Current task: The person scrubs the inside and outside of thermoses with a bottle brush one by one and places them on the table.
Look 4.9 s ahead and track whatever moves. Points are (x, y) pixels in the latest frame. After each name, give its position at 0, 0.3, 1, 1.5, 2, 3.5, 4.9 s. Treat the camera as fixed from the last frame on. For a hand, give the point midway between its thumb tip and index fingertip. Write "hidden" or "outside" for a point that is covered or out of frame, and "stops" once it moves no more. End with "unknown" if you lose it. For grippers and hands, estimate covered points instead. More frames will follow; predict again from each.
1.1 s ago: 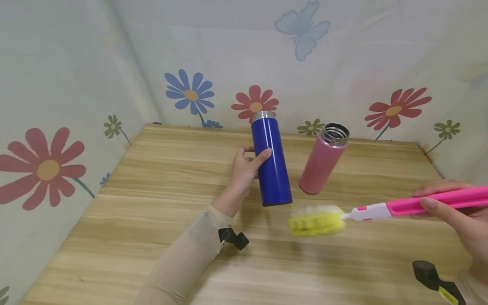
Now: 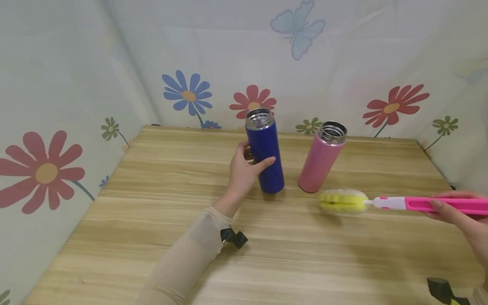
pink bottle brush with yellow sponge head: (413, 204) (417, 198) (393, 188) (374, 195) (363, 202) (343, 213) (340, 220)
right hand: (424, 197) (428, 192) (395, 189) (370, 200) (357, 209) (336, 224) (336, 229)

